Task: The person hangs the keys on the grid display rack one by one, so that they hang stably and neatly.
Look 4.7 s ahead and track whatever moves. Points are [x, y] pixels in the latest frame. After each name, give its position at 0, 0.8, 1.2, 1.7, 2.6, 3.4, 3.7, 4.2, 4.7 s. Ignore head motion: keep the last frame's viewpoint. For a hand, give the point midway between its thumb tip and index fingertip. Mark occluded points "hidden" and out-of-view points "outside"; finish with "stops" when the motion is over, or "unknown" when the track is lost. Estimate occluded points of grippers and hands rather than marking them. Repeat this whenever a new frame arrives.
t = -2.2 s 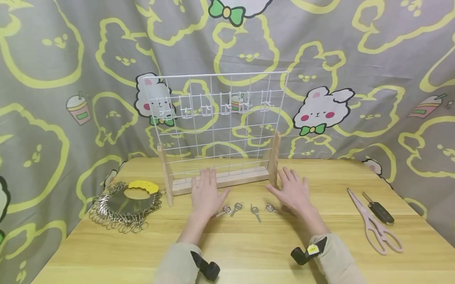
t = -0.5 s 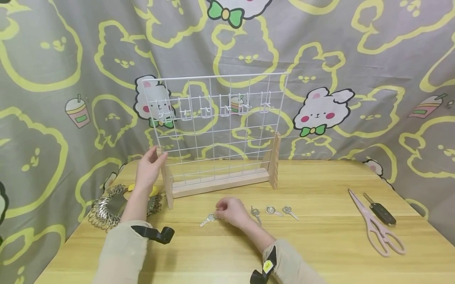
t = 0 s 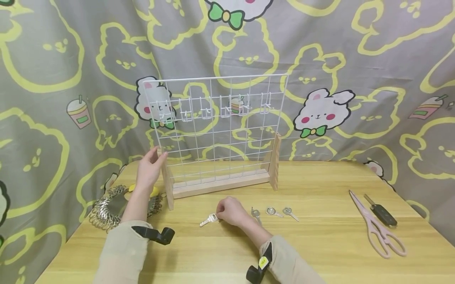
small silver key: [210, 219] [211, 220] [218, 203] [215, 178] [179, 145] [162, 130] stops
right hand: [217, 218] [217, 214] [216, 197] [213, 172] [177, 137] [159, 118] [158, 118] [163, 119] [163, 123]

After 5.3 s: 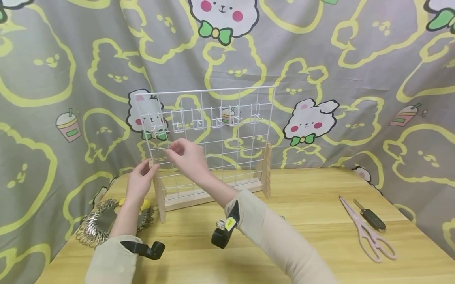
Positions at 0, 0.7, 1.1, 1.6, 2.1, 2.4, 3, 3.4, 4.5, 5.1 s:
small silver key: [220, 226] [220, 226] [220, 226] [220, 226] [217, 226] [217, 227] [218, 229] [216, 215] [200, 175] [190, 150]
right hand: [166, 150] [204, 174] [221, 196] [221, 221] [220, 230] [219, 230] [219, 224] [217, 209] [200, 162] [189, 141]

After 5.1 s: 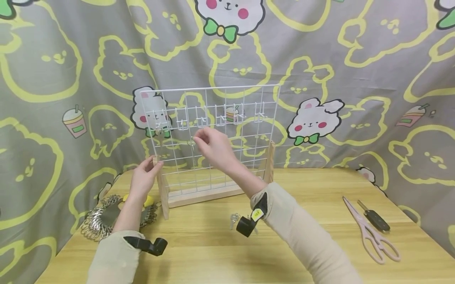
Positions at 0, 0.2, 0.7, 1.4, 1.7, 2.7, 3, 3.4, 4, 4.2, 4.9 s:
small silver key: [194, 148] [190, 143] [185, 137] stops
right hand: [194, 139] [191, 135] [185, 128] [186, 126] [186, 129] [223, 160] [235, 175] [244, 195] [241, 215] stops

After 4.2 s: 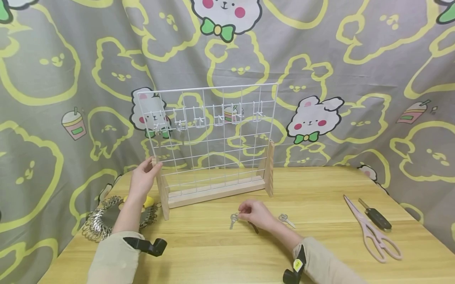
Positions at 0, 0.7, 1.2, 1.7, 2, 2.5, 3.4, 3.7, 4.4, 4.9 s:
small silver key: [233, 219] [234, 218] [238, 204] [229, 178] [226, 165] [218, 151] [204, 133] stops
right hand: [238, 216] [238, 213] [237, 199] [229, 172] [225, 159] [217, 145] [203, 127] [203, 122] [204, 125] [212, 136]

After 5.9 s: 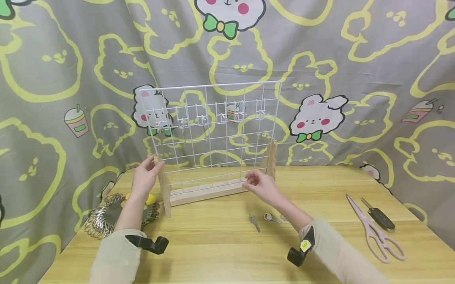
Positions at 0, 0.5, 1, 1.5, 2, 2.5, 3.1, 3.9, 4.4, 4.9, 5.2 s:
small dark metal key: [254, 221] [254, 221] [255, 224] [255, 224] [257, 222] [250, 211] [243, 179] [234, 151] [228, 131] [227, 126] [228, 126]
right hand: [245, 183] [251, 205] [249, 217] [251, 218] [252, 214] [250, 204] [243, 174] [234, 144] [228, 123] [227, 117] [228, 117]

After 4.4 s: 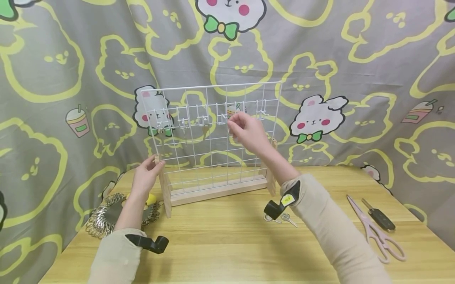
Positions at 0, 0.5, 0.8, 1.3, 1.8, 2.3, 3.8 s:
right hand: [228, 124] [227, 117] [228, 118] [230, 126] [240, 144] [260, 173] [273, 222]

